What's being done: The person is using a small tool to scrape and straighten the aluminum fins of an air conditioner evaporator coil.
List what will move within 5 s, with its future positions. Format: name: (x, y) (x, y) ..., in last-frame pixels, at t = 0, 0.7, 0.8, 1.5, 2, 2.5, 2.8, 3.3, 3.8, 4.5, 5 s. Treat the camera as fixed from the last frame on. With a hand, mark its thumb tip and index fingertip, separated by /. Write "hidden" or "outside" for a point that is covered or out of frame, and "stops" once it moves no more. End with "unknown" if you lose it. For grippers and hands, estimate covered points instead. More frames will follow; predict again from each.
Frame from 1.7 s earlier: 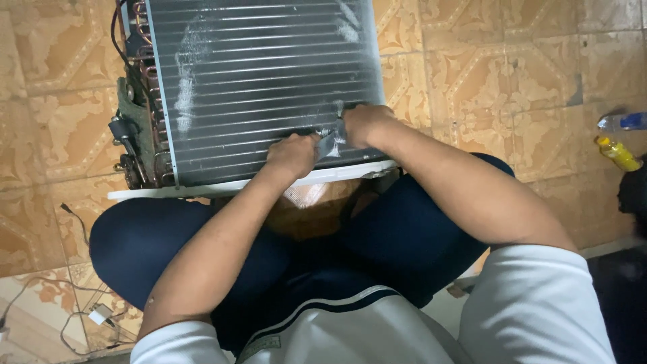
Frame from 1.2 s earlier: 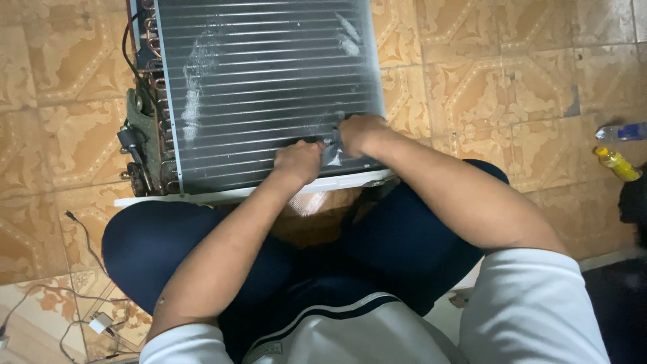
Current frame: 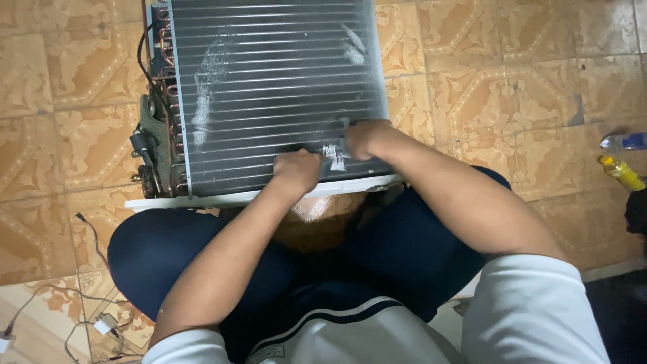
gray metal putty knife: (344, 146) (345, 162) (345, 163) (352, 169) (364, 161) (336, 161) (339, 147) (335, 145) stops
thin metal scraper blade: (323, 165) (311, 191) (313, 194) (324, 206) (314, 179) (310, 167) (308, 164) (315, 154) stops
left hand: (304, 170)/(306, 178) (291, 202)/(293, 208) (291, 202)/(296, 202) (297, 217)/(306, 209) (295, 180)/(300, 178) (287, 171)/(290, 174) (286, 171)/(287, 176) (297, 161)/(301, 150) (303, 160)/(303, 160) stops
right hand: (361, 152)/(363, 147) (349, 173)/(348, 157) (351, 175)/(347, 159) (360, 185)/(351, 161) (379, 175)/(382, 163) (351, 173)/(350, 163) (363, 158)/(361, 157) (353, 151)/(355, 158) (345, 153)/(352, 159) stops

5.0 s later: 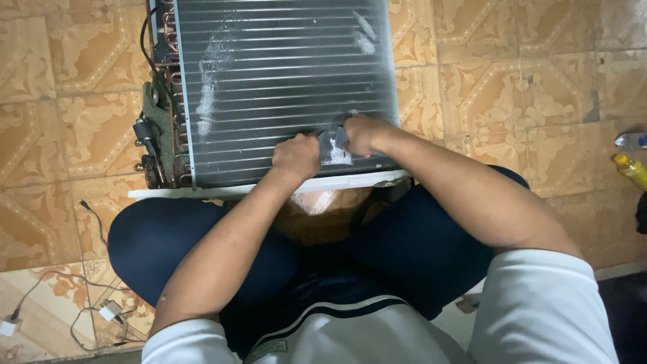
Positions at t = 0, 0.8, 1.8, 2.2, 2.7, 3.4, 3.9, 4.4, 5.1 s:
right hand: (350, 148)/(359, 154) (346, 148)/(355, 154) (344, 150)/(347, 155) (349, 142)/(353, 146) stops

